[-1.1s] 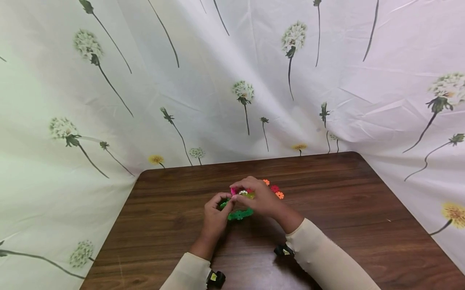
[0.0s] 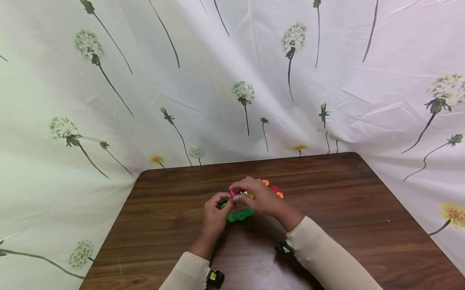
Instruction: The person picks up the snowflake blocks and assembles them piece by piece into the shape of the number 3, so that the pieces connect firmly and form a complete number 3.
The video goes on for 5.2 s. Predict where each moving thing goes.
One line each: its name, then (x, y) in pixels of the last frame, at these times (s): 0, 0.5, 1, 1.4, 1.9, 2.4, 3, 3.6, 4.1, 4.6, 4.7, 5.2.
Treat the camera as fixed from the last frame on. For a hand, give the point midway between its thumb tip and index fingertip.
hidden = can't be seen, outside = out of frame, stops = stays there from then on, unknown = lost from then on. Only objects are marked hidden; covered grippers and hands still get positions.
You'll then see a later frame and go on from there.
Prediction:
right hand: (222, 196) (223, 196) (224, 198) (227, 194) (229, 196) (241, 182) (251, 182) (258, 186) (264, 192) (267, 193) (266, 191) (264, 190)

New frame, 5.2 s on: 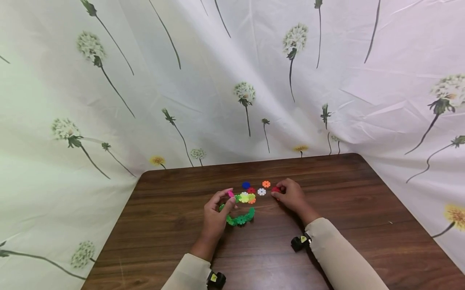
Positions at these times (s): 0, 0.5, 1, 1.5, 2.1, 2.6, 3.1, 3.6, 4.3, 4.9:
red snowflake block: (276, 190) (276, 190) (275, 192) (276, 190) (273, 183) (262, 180) (247, 181) (238, 184) (232, 189) (229, 193)
right hand: (265, 191) (266, 192) (265, 191) (263, 190) (260, 182) (250, 179) (237, 181) (227, 182) (224, 188) (221, 192)

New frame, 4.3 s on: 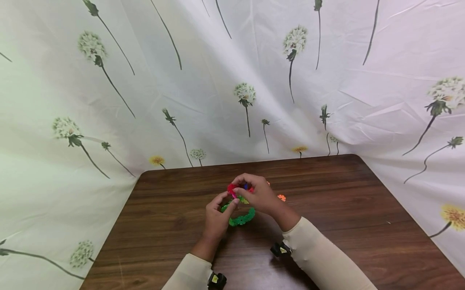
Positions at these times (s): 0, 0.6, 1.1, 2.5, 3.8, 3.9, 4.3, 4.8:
right hand: (224, 188) (221, 192) (221, 193) (229, 185) (250, 190) stops

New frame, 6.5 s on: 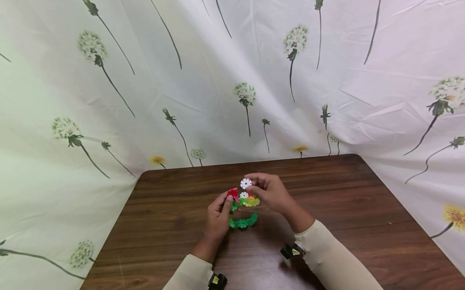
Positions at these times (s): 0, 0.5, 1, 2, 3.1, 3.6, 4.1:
white snowflake block: (246, 184) (243, 186) (242, 188) (240, 191) (236, 193) (234, 192) (231, 191)
right hand: (236, 183) (233, 186) (230, 189) (228, 191) (227, 191) (233, 181) (244, 176)

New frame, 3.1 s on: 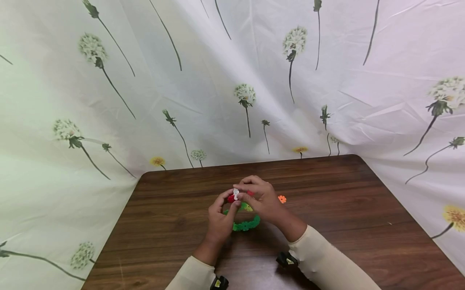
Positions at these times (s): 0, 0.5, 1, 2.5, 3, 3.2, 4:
right hand: (226, 192) (232, 182) (244, 177) (243, 188) stops

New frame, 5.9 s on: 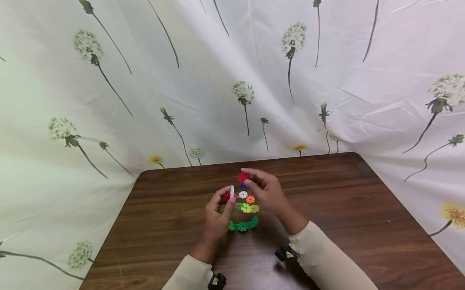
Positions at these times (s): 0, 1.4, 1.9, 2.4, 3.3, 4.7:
red snowflake block: (243, 177) (235, 186) stops
left hand: (224, 192) (226, 193) (227, 193) (223, 190) (218, 185) (219, 186)
right hand: (234, 176) (228, 186) (227, 188) (227, 183) (238, 172) (236, 190)

